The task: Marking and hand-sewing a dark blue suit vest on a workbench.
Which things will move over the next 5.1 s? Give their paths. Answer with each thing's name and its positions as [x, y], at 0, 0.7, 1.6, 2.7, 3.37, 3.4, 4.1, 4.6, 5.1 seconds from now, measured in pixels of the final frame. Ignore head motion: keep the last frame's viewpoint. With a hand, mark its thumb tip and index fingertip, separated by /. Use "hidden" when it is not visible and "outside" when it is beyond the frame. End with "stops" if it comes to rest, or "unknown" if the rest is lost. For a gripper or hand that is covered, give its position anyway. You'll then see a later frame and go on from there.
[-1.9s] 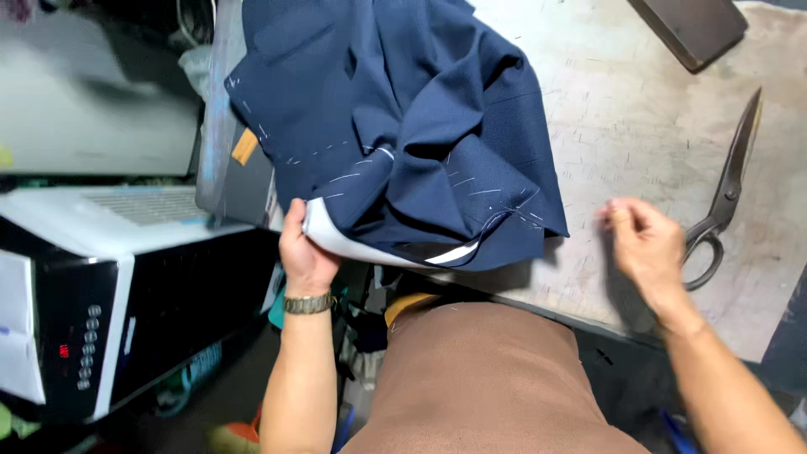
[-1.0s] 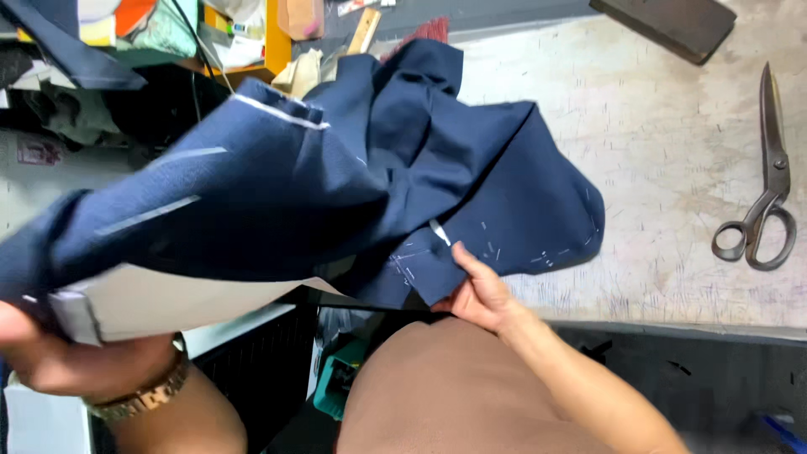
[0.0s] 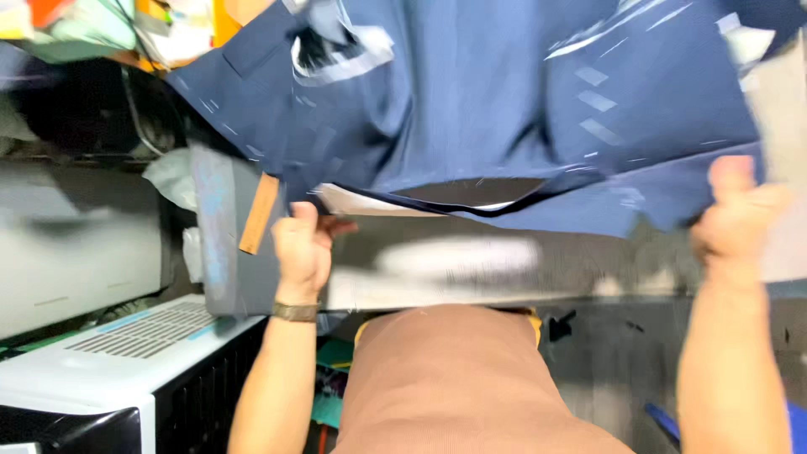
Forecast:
dark blue suit vest: [467, 101] [470, 130] [461, 131] [466, 76] stops
left hand: [304, 201]/[311, 201] [372, 226]/[370, 218] [433, 187]/[432, 166] [402, 133]/[403, 129] [489, 51]/[496, 37] [487, 58]/[494, 46] outside [690, 123]/outside [454, 88]/[440, 58]
right hand: [724, 167]/[724, 162] [544, 212]/[563, 198] [570, 144]/[570, 136] [563, 104]/[566, 102] outside outside outside [697, 46]/outside [646, 168]/[568, 155]

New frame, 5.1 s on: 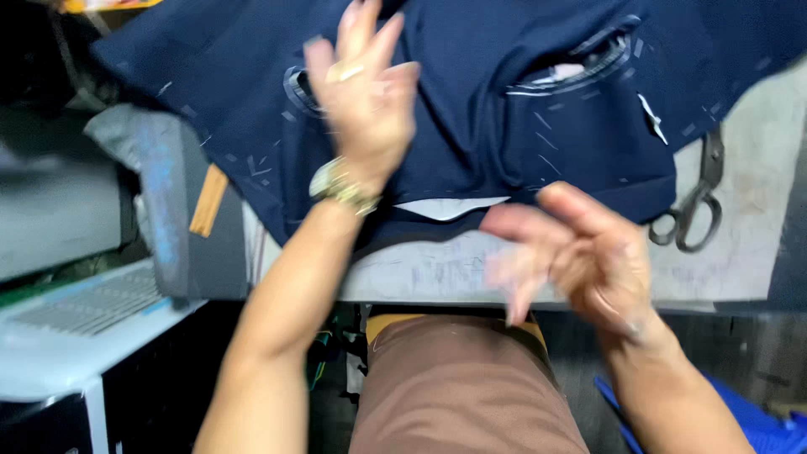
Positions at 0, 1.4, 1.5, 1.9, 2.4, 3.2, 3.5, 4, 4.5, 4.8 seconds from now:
dark blue suit vest: [460, 69] [450, 118] [451, 115] [456, 106] [438, 97] [439, 76] [445, 67] [447, 59] [446, 67] [440, 66]
left hand: [421, 73]/[406, 35] [412, 146]/[392, 108] [412, 150]/[392, 111] [388, 130]/[378, 102] [359, 126]/[366, 103] [373, 134]/[373, 104] [406, 155]/[397, 120] [426, 187]/[400, 117] [426, 179]/[396, 114] [426, 178]/[396, 113]
right hand: [611, 210]/[534, 177] [508, 133]/[506, 110] [506, 135]/[509, 107] [547, 113]/[545, 90] [541, 120]/[547, 94] [516, 120]/[517, 87] [520, 133]/[522, 96] [538, 116]/[537, 92] [465, 183]/[492, 129] [461, 180]/[491, 120]

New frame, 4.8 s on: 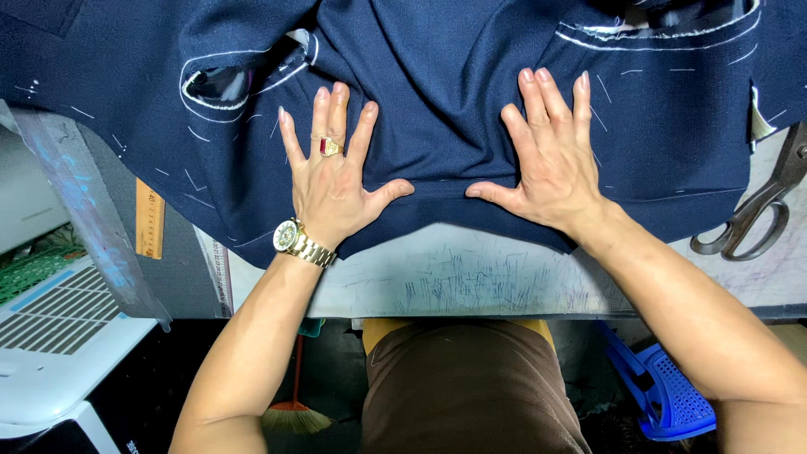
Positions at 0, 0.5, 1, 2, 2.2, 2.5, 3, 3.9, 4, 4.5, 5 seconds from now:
left hand: [417, 186]/[373, 104] [418, 184]/[371, 101] [419, 187]/[372, 102] [418, 188]/[372, 103] [418, 189]/[372, 103] [417, 189]/[372, 102] [417, 187]/[372, 102] [408, 181]/[385, 109] [404, 171]/[403, 113] [430, 193]/[405, 115] [427, 194]/[401, 114]
right hand: [462, 194]/[505, 110] [458, 188]/[507, 108] [456, 191]/[502, 108] [454, 188]/[500, 102] [455, 189]/[499, 103] [453, 189]/[501, 103] [453, 188]/[497, 98] [449, 187]/[456, 122] [448, 184]/[460, 120] [444, 188]/[467, 120] [436, 186]/[456, 102]

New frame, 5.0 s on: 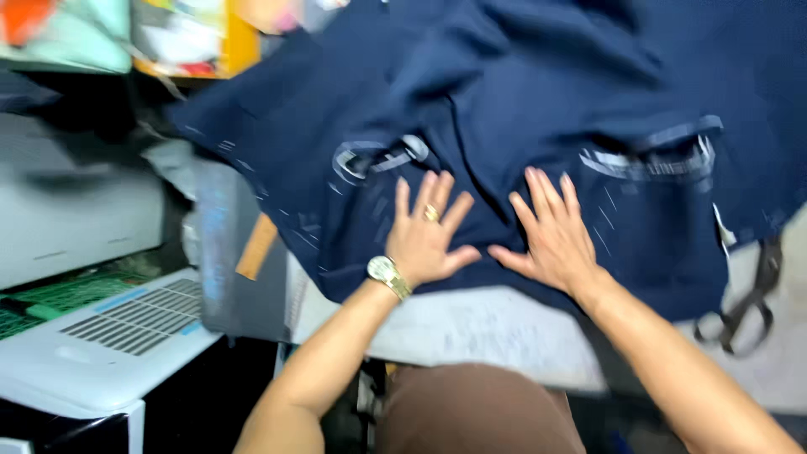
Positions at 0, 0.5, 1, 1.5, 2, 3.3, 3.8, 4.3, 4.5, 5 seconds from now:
pink tailor's chalk: hidden [275, 7] hidden hidden hidden [489, 262] [485, 261] [485, 260] [489, 259] [491, 255]
left hand: [480, 256]/[470, 197] [300, 42]/[303, 39] [291, 19]/[276, 1] [289, 21]/[283, 8] [296, 9]/[301, 18] [484, 262]/[486, 250] [478, 260]/[484, 252] [478, 260]/[484, 252] [482, 258]/[487, 250] [485, 257]/[488, 248]

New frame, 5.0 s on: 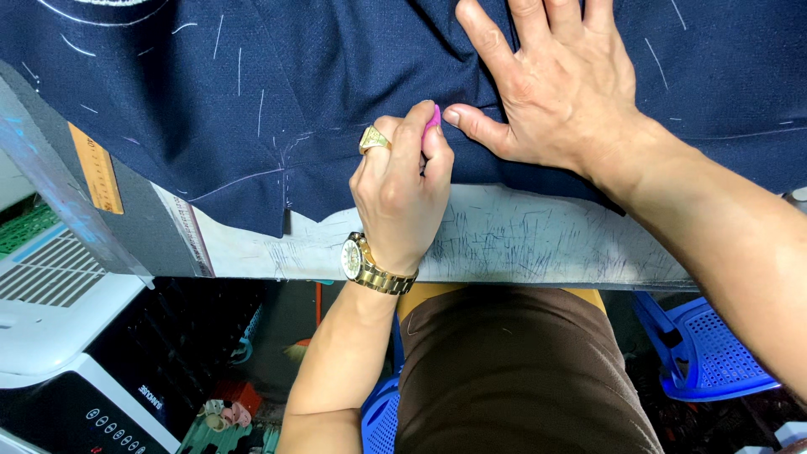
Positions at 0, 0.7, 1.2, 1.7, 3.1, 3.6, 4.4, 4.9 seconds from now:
dark blue suit vest: [391, 63] [391, 63] [391, 63] [391, 63] outside outside stops
pink tailor's chalk: [432, 120] [431, 120] [435, 127] [291, 164] outside stops
left hand: [426, 123]/[428, 105] [421, 124]/[426, 107] [423, 126]/[427, 111] [267, 172]/[243, 152] unknown
right hand: [450, 111]/[466, 5] [449, 111]/[466, 4] [445, 108]/[465, 4] [446, 93]/outside [449, 101]/[488, 1] [450, 100]/[489, 4] [466, 93]/[487, 21] [424, 243]/[430, 231]

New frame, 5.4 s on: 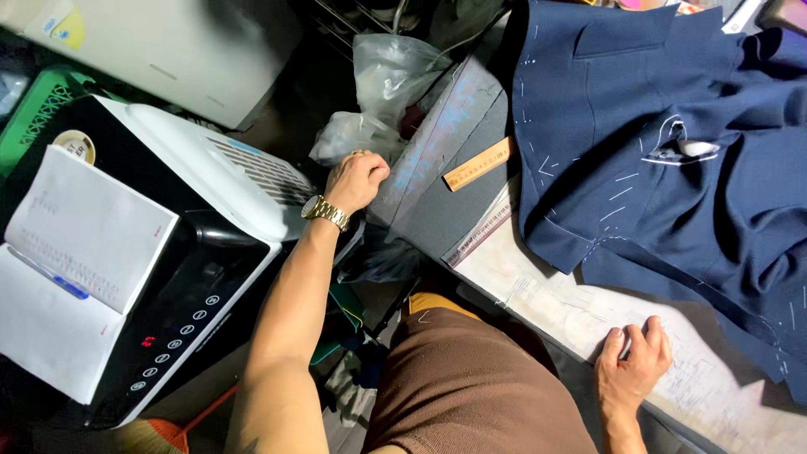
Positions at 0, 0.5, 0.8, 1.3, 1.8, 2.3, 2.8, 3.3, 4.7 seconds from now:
sewing needle with white thread: hidden [361, 117] [363, 114] [461, 145] [483, 232] [461, 230] hidden hidden hidden
left hand: [381, 170]/[385, 176] [363, 127]/[363, 134] [361, 116]/[362, 126] [469, 126]/[463, 132] [478, 223]/[480, 226] [454, 227]/[458, 233] [563, 332]/[551, 324] [577, 224]/[574, 233] [534, 186]/[533, 184]
right hand: [619, 332]/[624, 331] [622, 330]/[627, 325] [623, 329]/[629, 325] [582, 242]/[578, 236] [485, 280]/[489, 275] [551, 350]/[551, 351] [558, 355]/[557, 351] [726, 210]/[722, 202] outside

